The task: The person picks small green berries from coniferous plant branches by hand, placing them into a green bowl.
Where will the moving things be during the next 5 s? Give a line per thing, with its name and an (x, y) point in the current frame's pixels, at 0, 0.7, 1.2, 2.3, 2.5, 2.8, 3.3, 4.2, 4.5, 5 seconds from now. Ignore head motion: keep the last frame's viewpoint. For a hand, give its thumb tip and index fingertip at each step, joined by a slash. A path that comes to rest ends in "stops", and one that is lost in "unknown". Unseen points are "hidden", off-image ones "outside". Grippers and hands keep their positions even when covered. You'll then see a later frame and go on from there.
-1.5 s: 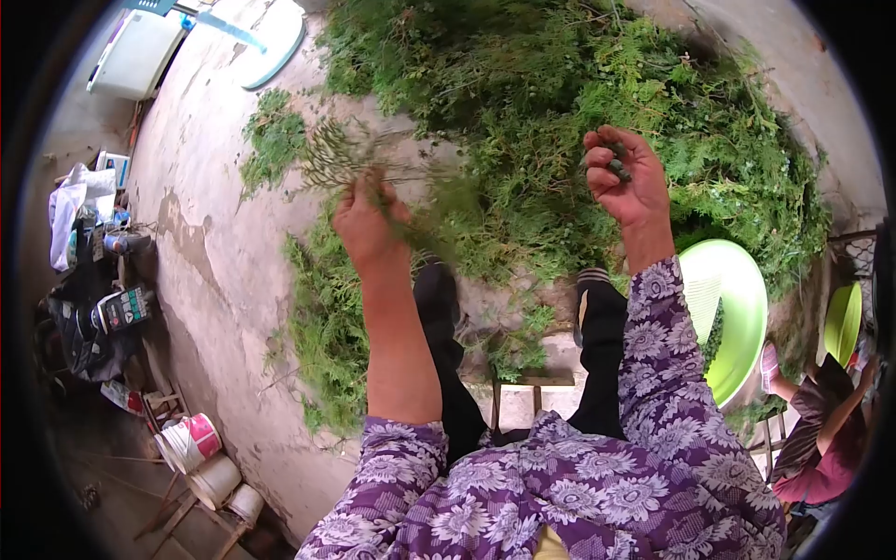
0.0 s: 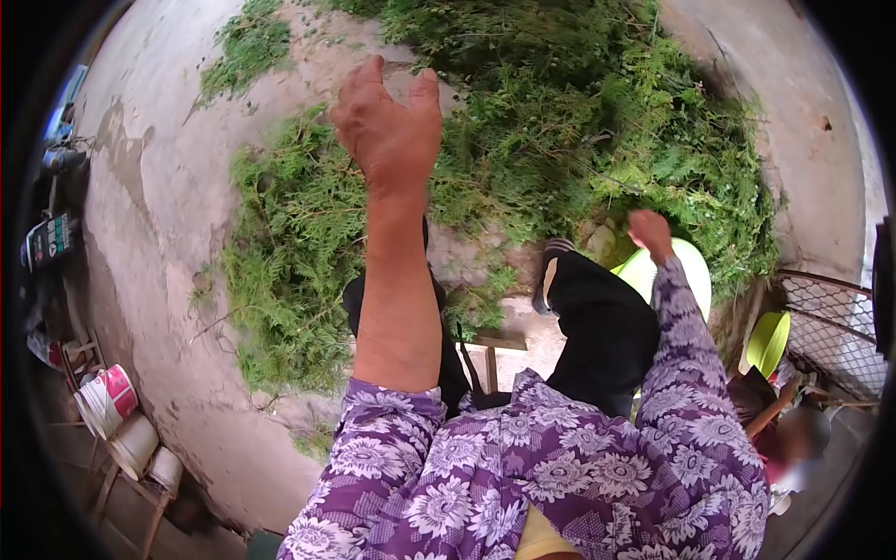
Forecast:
green conifer sprig: hidden hidden (516, 134) (550, 96) (566, 95) (568, 94) (563, 89) (555, 86) (593, 109) (607, 119)
left hand: (429, 76)/(374, 62) (418, 74)/(367, 63) (484, 74)/(463, 85) (548, 96)/(548, 90) (557, 98)/(556, 92) (572, 99)/(562, 94) (570, 96)/(555, 95) (543, 96)/(526, 92) (590, 124)/(575, 113) (601, 136)/(588, 124)
right hand: (627, 223)/(633, 227) (467, 195)/(470, 191) (554, 148)/(542, 127) (638, 145)/(629, 131) (638, 148)/(626, 135) (633, 148)/(623, 141) (638, 141)/(624, 134) (680, 141)/(671, 134) (671, 132)/(655, 126) (674, 134)/(659, 129)

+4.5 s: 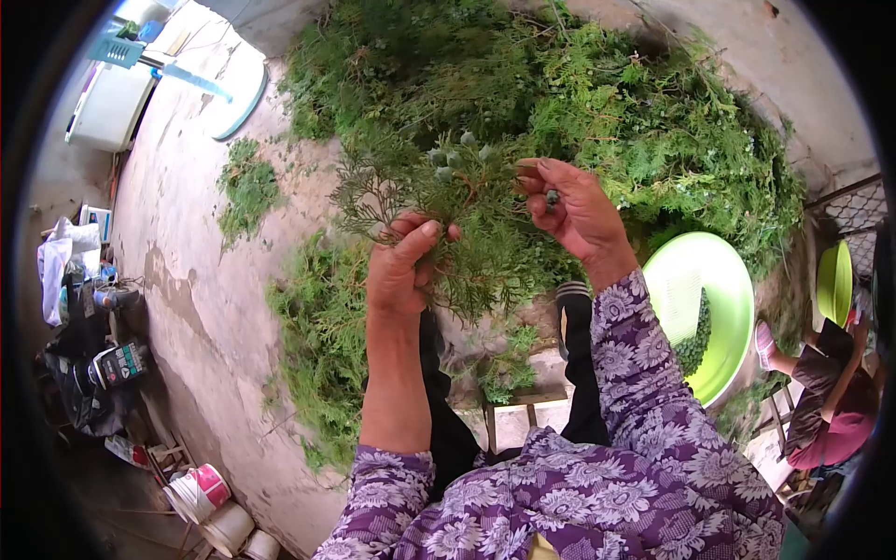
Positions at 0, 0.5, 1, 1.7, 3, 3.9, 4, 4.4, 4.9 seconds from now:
green conifer sprig: (437, 204) (450, 207) (443, 212) (442, 216) (442, 219) (453, 227) (452, 227) (454, 226) (446, 223)
handful of green berries: (552, 199) (554, 205) hidden hidden (559, 162) hidden hidden hidden hidden
left hand: (431, 224)/(418, 221) (445, 231)/(435, 223) (451, 235)/(436, 230) (452, 241)/(437, 235) (461, 244)/(449, 242) (473, 253)/(465, 247) stops
right hand: (545, 165)/(527, 168) (544, 167)/(525, 173) (532, 186)/(524, 173) (520, 186)/(521, 201) (578, 136)/(561, 138) (501, 197)/(500, 192) (502, 193)/(498, 188) (492, 221)/(499, 201) (506, 191)/(506, 190)

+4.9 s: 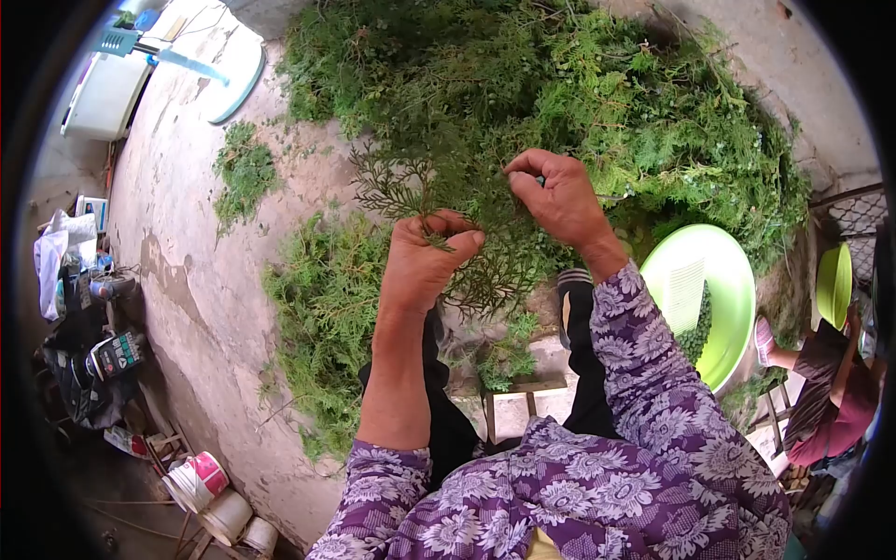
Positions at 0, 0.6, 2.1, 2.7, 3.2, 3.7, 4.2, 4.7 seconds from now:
green conifer sprig: (451, 207) (442, 204) (456, 211) (433, 204) (387, 194) (403, 196) (454, 164) (512, 186)
handful of green berries: hidden (559, 191) (549, 194) (583, 169) (561, 188) (536, 209) (546, 201) (547, 196)
left hand: (479, 236)/(470, 229) (465, 231)/(455, 228) (471, 243)/(462, 230) (454, 227)/(441, 222) (398, 197)/(385, 205) (404, 197)/(401, 198) (453, 210)/(452, 196) (491, 234)/(487, 194)
right hand: (516, 175)/(514, 174) (541, 157)/(529, 160) (542, 171)/(516, 154) (570, 143)/(564, 136) (507, 224)/(494, 225) (512, 187)/(500, 182) (520, 166)/(504, 161) (526, 168)/(529, 170)

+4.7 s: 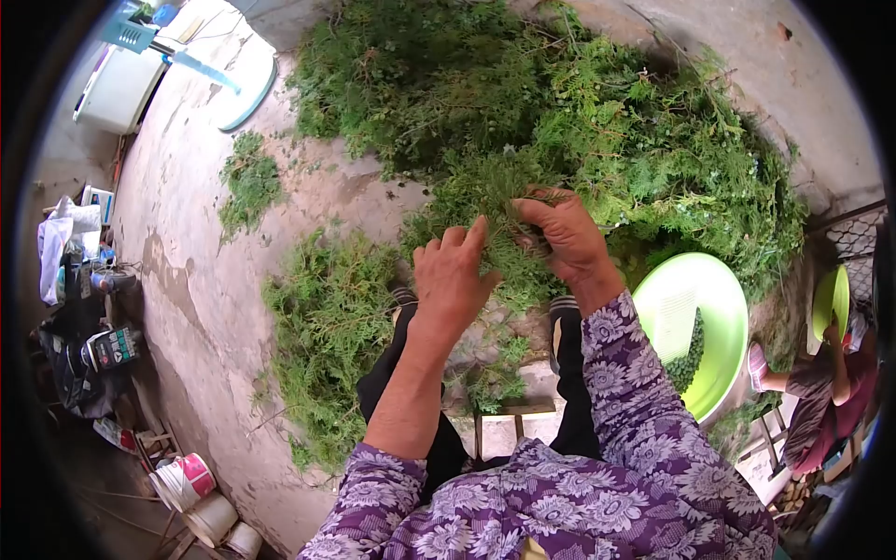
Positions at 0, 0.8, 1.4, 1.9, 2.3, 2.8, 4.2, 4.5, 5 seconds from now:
green conifer sprig: (501, 217) (466, 258) (470, 259) (462, 263) (462, 266) (452, 282) hidden hidden hidden
handful of green berries: (533, 228) (537, 221) (531, 224) (525, 226) (503, 232) (522, 229) hidden hidden hidden
left hand: (480, 261)/(477, 224) (469, 228)/(478, 228) (481, 237)/(487, 238) (481, 242)/(482, 247) (483, 248)/(485, 258) (462, 255)/(458, 256) (350, 258)/(317, 241) (345, 259)/(315, 244) (334, 262)/(307, 249)
right hand: (514, 200)/(517, 203) (523, 189)/(514, 195) (495, 215)/(494, 218) (514, 195)/(510, 193) (480, 238)/(475, 220) (502, 206)/(498, 213) (678, 286)/(677, 293) (497, 241)/(502, 247) (425, 256)/(434, 251)

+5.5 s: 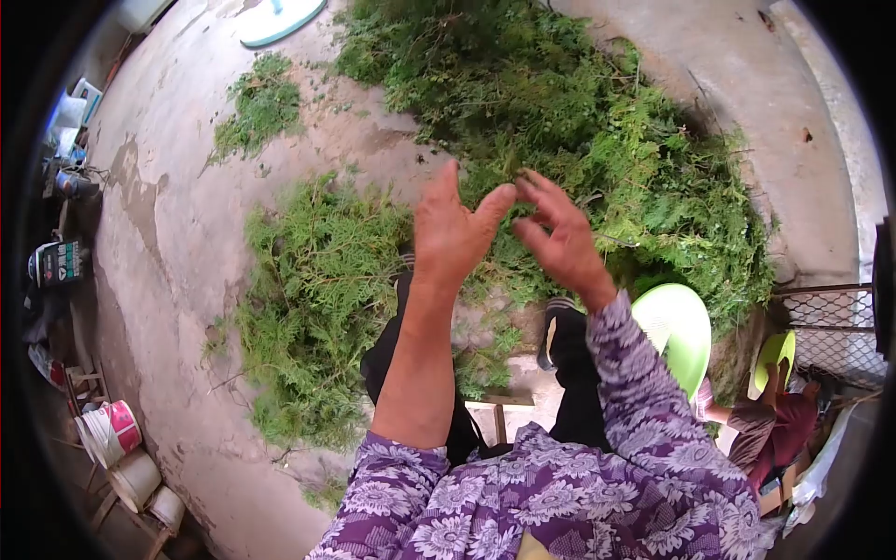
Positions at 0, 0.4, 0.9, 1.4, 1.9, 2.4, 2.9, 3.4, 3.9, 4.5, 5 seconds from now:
thin conifer twig: (507, 189) (476, 182) (542, 195) (557, 202) (549, 192) (561, 202) (550, 198) hidden hidden hidden hidden
left hand: (498, 191)/(457, 171) (469, 160)/(478, 158) (526, 167)/(538, 165) (574, 189)/(569, 197) (554, 174)/(553, 185) (567, 191)/(566, 204) (560, 188)/(553, 201) (326, 171)/(382, 155) (334, 169)/(383, 157) (324, 177)/(370, 161) (337, 168)/(384, 156)
right hand: (516, 226)/(518, 185) (544, 227)/(537, 208) (602, 208)/(595, 193) (614, 219)/(609, 216) (638, 199)/(637, 193) (592, 216)/(596, 200) (619, 200)/(621, 200) (629, 195)/(624, 187) (673, 325)/(678, 322) (497, 225)/(497, 224) (480, 232)/(483, 210)

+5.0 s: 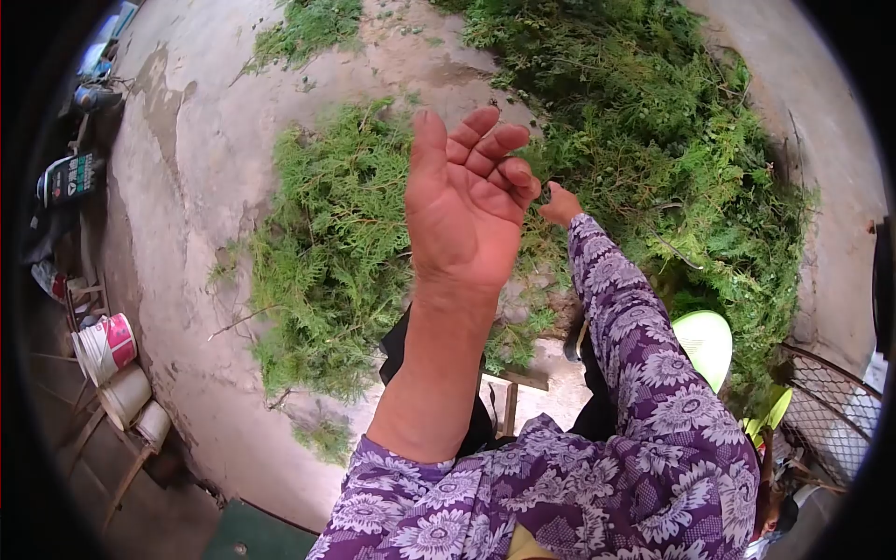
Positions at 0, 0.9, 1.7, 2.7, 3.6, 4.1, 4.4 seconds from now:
green conifer sprig: (540, 196) (662, 420) (562, 460) (555, 500) hidden hidden hidden
left hand: (418, 119)/(491, 117) (621, 424)/(626, 392) (539, 470)/(574, 455) (524, 511)/(543, 519) (327, 299)/(397, 314) (642, 319)/(629, 297) (657, 387)/(665, 373)
right hand: (544, 206)/(551, 182) (671, 421)/(665, 406) (653, 489)/(653, 470) (618, 470)/(610, 449) (644, 421)/(635, 404) (573, 311)/(570, 302) (535, 261)/(538, 241)

